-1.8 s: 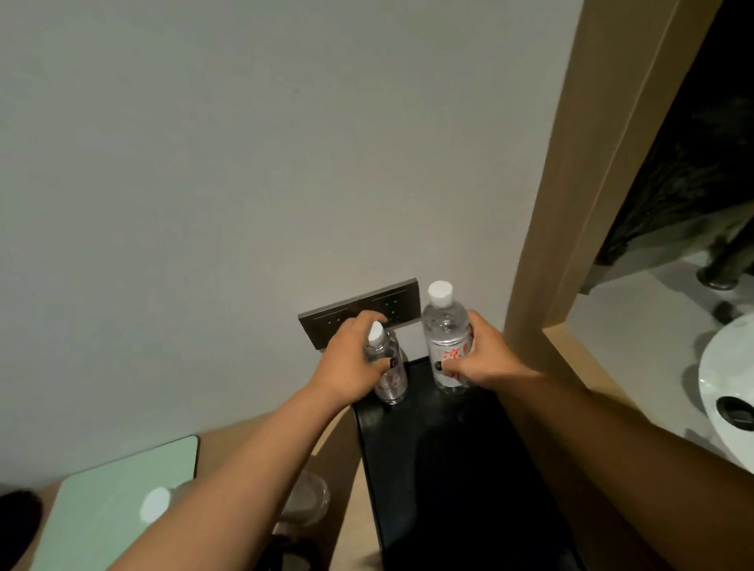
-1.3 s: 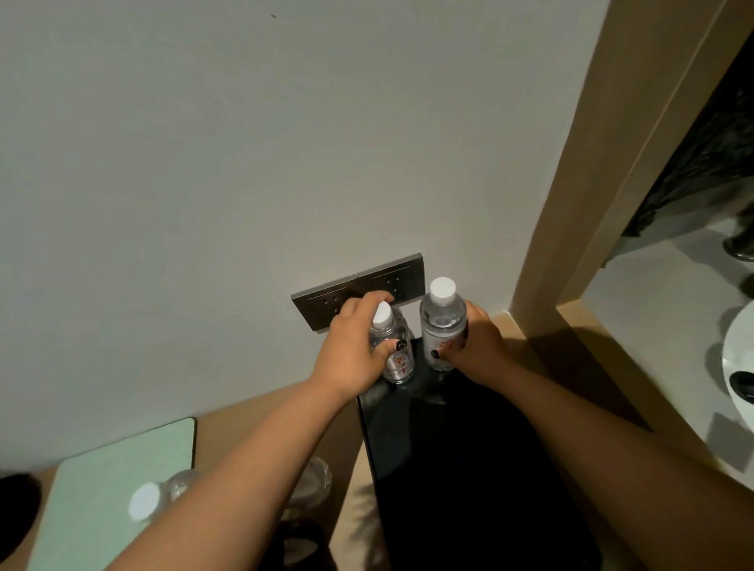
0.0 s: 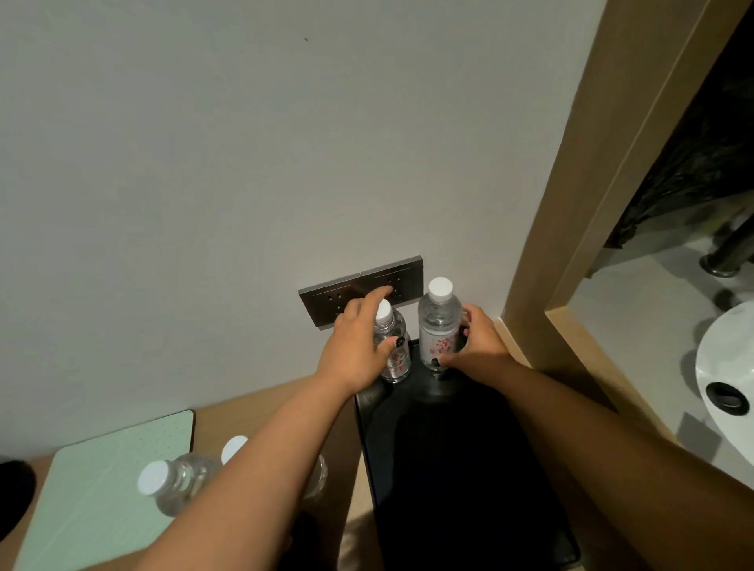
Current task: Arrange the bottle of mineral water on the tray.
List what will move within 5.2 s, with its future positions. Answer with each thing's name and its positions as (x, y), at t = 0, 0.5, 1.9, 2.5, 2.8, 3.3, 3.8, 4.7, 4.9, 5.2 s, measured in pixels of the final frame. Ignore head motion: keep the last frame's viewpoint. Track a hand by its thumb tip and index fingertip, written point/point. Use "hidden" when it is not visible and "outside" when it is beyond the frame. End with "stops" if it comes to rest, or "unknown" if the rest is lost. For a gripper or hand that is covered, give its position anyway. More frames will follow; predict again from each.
clear water bottle with white cap: (184, 482) (184, 482) outside (259, 471) (397, 412) (395, 392) (403, 387) (377, 431) stops
clear water bottle with white cap: (304, 473) (304, 473) (304, 473) (304, 473) (304, 473) (304, 473) (304, 473) (304, 473) (282, 465) (288, 457)
left hand: (395, 338)/(389, 284) (303, 365)/(299, 329) outside (268, 314)/(278, 322) (365, 304)/(385, 308) (390, 355)/(385, 326) (406, 388)/(393, 366) (248, 426)/(251, 393) (258, 478)/(249, 433) (256, 455)/(253, 437)
right hand: (435, 361)/(453, 307) (382, 416)/(386, 378) (153, 470)/(153, 400) (272, 478)/(284, 368) (388, 420)/(398, 353) (390, 417)/(401, 371) (399, 418)/(415, 370) (403, 450)/(430, 400) (380, 485)/(404, 438) (325, 510)/(343, 464)

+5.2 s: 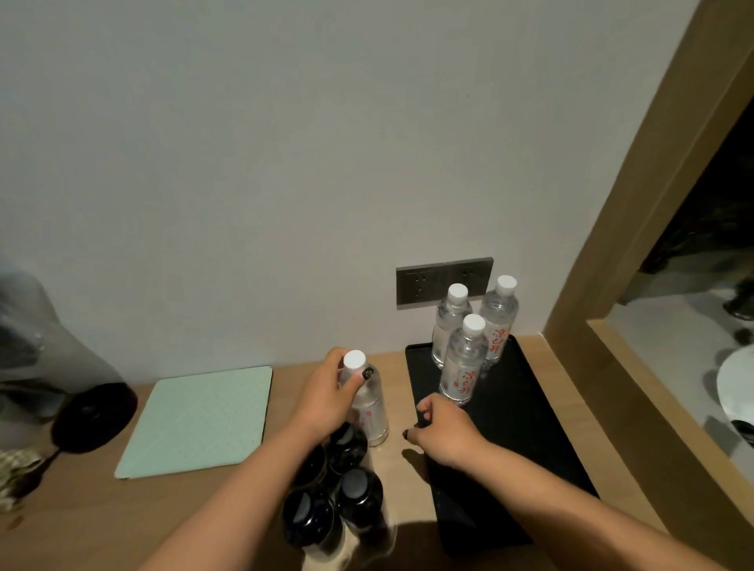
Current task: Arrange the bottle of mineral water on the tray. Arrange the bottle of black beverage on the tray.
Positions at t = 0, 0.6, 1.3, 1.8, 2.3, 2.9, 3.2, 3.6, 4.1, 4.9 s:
clear water bottle with white cap: (366, 399) (456, 393) (528, 373) (502, 355) (514, 360) stops
black beverage bottle: (310, 466) (310, 466) (310, 466) (310, 466) (310, 466) (310, 466) (310, 466) (310, 466) (310, 466) (270, 452)
left hand: (364, 373)/(360, 362) (463, 350)/(451, 341) (480, 357)/(464, 326) (481, 359)/(465, 331) (478, 359)/(463, 332) (481, 360)/(463, 332) (481, 361)/(462, 331) (462, 356)/(438, 318) (315, 421)/(312, 398) (261, 417)/(261, 412)
right hand: (404, 432)/(416, 406) (439, 425)/(465, 378) (516, 402)/(532, 370) (495, 382)/(504, 351) (499, 382)/(513, 351) (495, 376)/(508, 349) (493, 376)/(510, 351) (488, 392)/(528, 355) (438, 426)/(451, 391) (335, 448)/(348, 404)

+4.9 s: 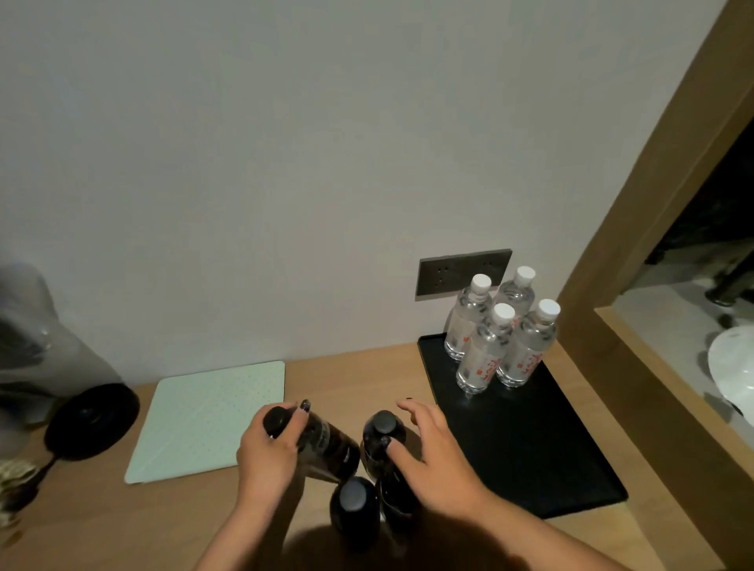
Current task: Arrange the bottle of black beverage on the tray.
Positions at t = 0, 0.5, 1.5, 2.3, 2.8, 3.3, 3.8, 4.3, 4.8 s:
black beverage bottle: (316, 444) (363, 386) (542, 392) (519, 382) (521, 382) (507, 391) stops
black beverage bottle: (356, 511) (356, 511) (356, 511) (356, 511) (356, 511) (356, 511) (356, 511) (366, 519) (309, 524)
left hand: (301, 409)/(300, 404) (336, 332)/(346, 334) (530, 350)/(522, 343) (519, 378)/(524, 352) (523, 385)/(519, 360) (495, 376)/(492, 358) (389, 449)/(396, 428) (377, 500)/(362, 464) (296, 484)/(297, 457)
right hand: (387, 435)/(392, 392) (371, 424)/(387, 349) (521, 449)/(523, 403) (488, 425)/(499, 395) (485, 421)/(499, 394) (484, 424)/(501, 395) (475, 475)/(492, 442) (455, 504)/(462, 468) outside/(413, 530)

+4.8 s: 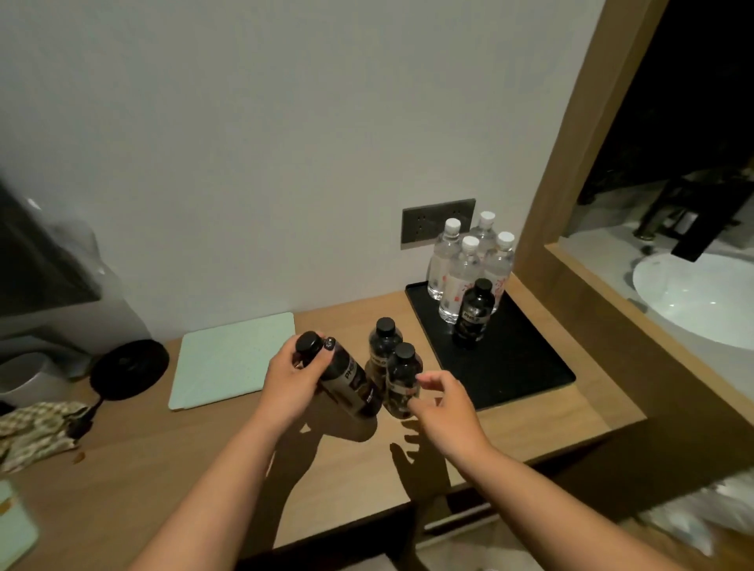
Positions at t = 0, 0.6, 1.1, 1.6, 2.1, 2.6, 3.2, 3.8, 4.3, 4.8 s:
black beverage bottle: (474, 313) (474, 313) (474, 313) (474, 313) (474, 313) (480, 302) stops
black beverage bottle: (339, 376) (425, 310) (482, 311) (518, 306) (529, 300) (507, 315) (505, 319) (504, 320) (515, 299) (513, 301)
left hand: (328, 346)/(326, 333) (394, 267)/(409, 254) (481, 282)/(480, 273) (532, 276)/(522, 273) (491, 272)/(484, 257) (490, 305)/(478, 283) (492, 301)/(475, 283) (493, 300)/(478, 282) (450, 279)/(441, 261) (393, 319)/(395, 309)
right hand: (406, 400)/(414, 373) (424, 362)/(440, 304) (467, 356)/(500, 317) (512, 336)/(532, 300) (529, 318)/(540, 301) (503, 327)/(517, 313) (497, 323)/(512, 309) (502, 332)/(516, 308) (518, 291)/(530, 263) (438, 291)/(437, 261)

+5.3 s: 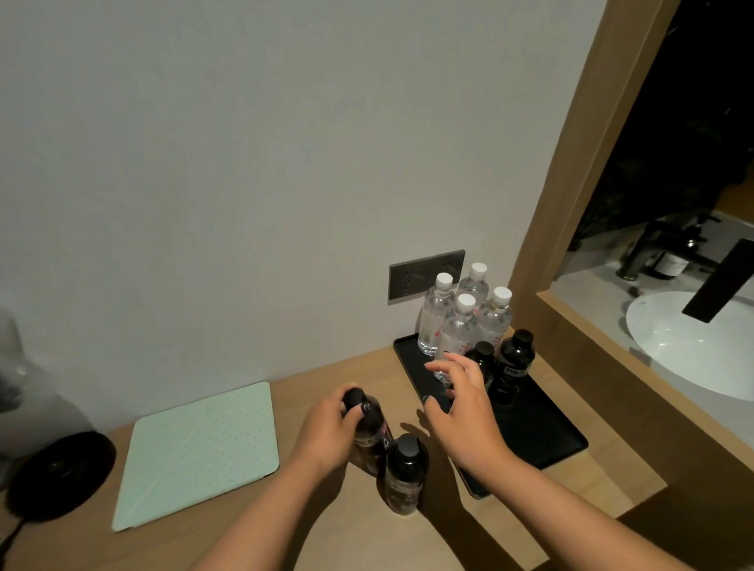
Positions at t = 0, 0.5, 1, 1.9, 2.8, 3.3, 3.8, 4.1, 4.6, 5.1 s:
black beverage bottle: (369, 431) (358, 354) (462, 368) (493, 409) (497, 416) (536, 398) (536, 398) (536, 398) (528, 401) (525, 399)
black beverage bottle: (405, 473) (405, 473) (405, 473) (421, 462) (424, 460) (516, 399) (614, 389) (608, 378) (542, 384) (538, 399)
left hand: (362, 403)/(368, 387) (325, 302)/(330, 288) (446, 372)/(422, 321) (433, 458)/(431, 435) (436, 458)/(423, 434) (514, 371)/(493, 341) (613, 347)/(560, 320) (531, 355)/(524, 339) (525, 398)/(520, 370) (519, 396)/(514, 370)
right hand: (424, 396)/(421, 362) (360, 400)/(367, 339) (450, 414)/(466, 362) (489, 441)/(497, 403) (485, 449)/(496, 406) (548, 380)/(577, 334) (568, 416)/(591, 371) (574, 406)/(592, 376) (534, 416)/(543, 386) (530, 425)/(541, 396)

